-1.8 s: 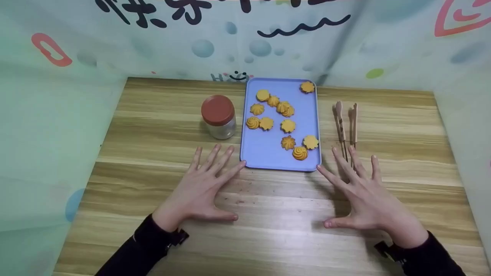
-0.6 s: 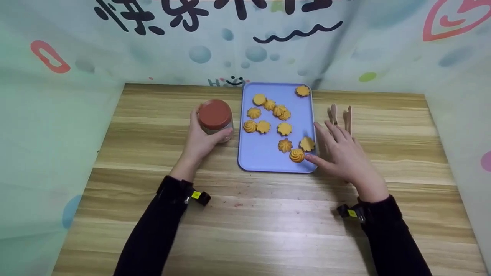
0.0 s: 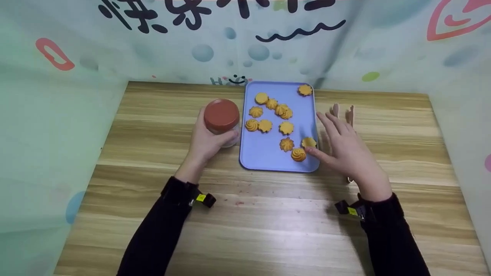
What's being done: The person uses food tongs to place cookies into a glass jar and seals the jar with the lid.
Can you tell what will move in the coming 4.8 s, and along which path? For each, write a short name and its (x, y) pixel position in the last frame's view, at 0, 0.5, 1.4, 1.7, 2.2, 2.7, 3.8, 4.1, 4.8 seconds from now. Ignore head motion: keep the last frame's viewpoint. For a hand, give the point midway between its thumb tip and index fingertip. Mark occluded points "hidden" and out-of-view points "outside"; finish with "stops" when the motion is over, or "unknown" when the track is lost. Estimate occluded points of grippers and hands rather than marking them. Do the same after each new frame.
clear glass jar: (224, 133) (261, 160) (287, 195) stops
red-brown jar lid: (222, 115) (260, 147) (290, 187) (292, 188) (290, 191) (289, 197) (288, 192) stops
left hand: (227, 112) (266, 145) (294, 187) (292, 186) (291, 191) (290, 194) (290, 190) stops
right hand: (312, 127) (310, 130) (286, 174) (282, 183) (278, 187) (280, 195) (282, 186) stops

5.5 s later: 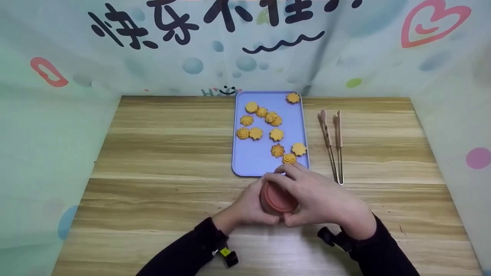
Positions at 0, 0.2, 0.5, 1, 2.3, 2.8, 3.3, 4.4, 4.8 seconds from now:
red-brown jar lid: (280, 195) (280, 195) (280, 197) (281, 195) (283, 198) (309, 169) (323, 149) (356, 130) (361, 133)
right hand: (274, 192) (273, 192) (273, 196) (274, 190) (278, 198) (303, 167) (317, 145) (353, 119) (359, 121)

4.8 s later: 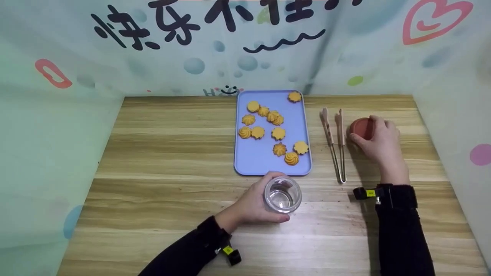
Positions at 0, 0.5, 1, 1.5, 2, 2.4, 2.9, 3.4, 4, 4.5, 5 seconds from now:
pink food tongs: (335, 141) (335, 141) (335, 141) (333, 141) (340, 135) (342, 125) (337, 126) (312, 141) (303, 143) (302, 143) (298, 145)
right hand: (361, 119) (360, 119) (346, 122) (334, 136) (338, 129) (340, 114) (333, 118) (310, 132) (303, 135) (303, 134) (300, 138)

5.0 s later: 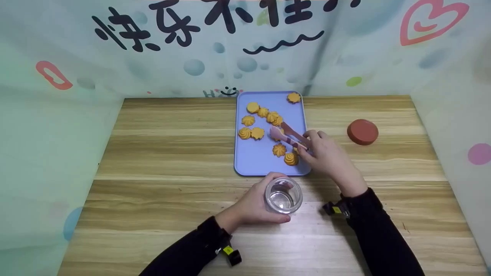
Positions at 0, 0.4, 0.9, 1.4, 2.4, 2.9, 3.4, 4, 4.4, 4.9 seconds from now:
pink food tongs: (299, 143) (298, 145) (299, 145) (298, 152) (330, 169) (319, 184) (319, 191) (315, 195) (316, 188) (323, 145)
flower-shaped cookie: (277, 135) (277, 134) (277, 140) (273, 146) (286, 168) (278, 185) (281, 193) (278, 199) stops
right hand: (300, 138) (298, 141) (300, 143) (298, 148) (338, 166) (327, 182) (326, 188) (321, 192) (321, 186) (327, 145)

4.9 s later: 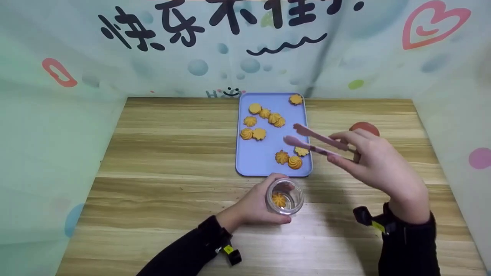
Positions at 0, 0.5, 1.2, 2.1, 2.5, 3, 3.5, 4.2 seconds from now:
pink food tongs: (325, 146) (331, 148) (326, 152) (325, 151) (321, 154) (320, 154) (321, 149) (318, 158)
flower-shaped cookie: (302, 150) (302, 150) (302, 150) (302, 150) (302, 150) (299, 153) (296, 150) (283, 160)
right hand: (328, 146) (332, 145) (328, 150) (326, 149) (321, 151) (321, 152) (322, 147) (322, 156)

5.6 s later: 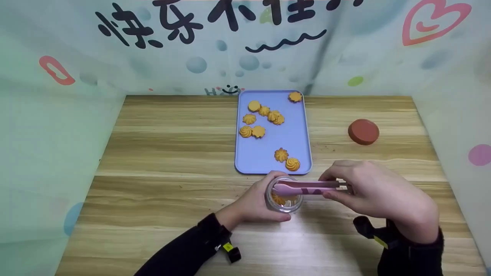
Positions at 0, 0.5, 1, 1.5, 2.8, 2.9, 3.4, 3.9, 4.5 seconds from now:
pink food tongs: (315, 188) (316, 187) (316, 178) (326, 138) (310, 107) (310, 108) (310, 107) (311, 106) (323, 110)
right hand: (322, 185) (322, 185) (322, 175) (330, 136) (312, 105) (312, 105) (312, 104) (311, 105) (322, 107)

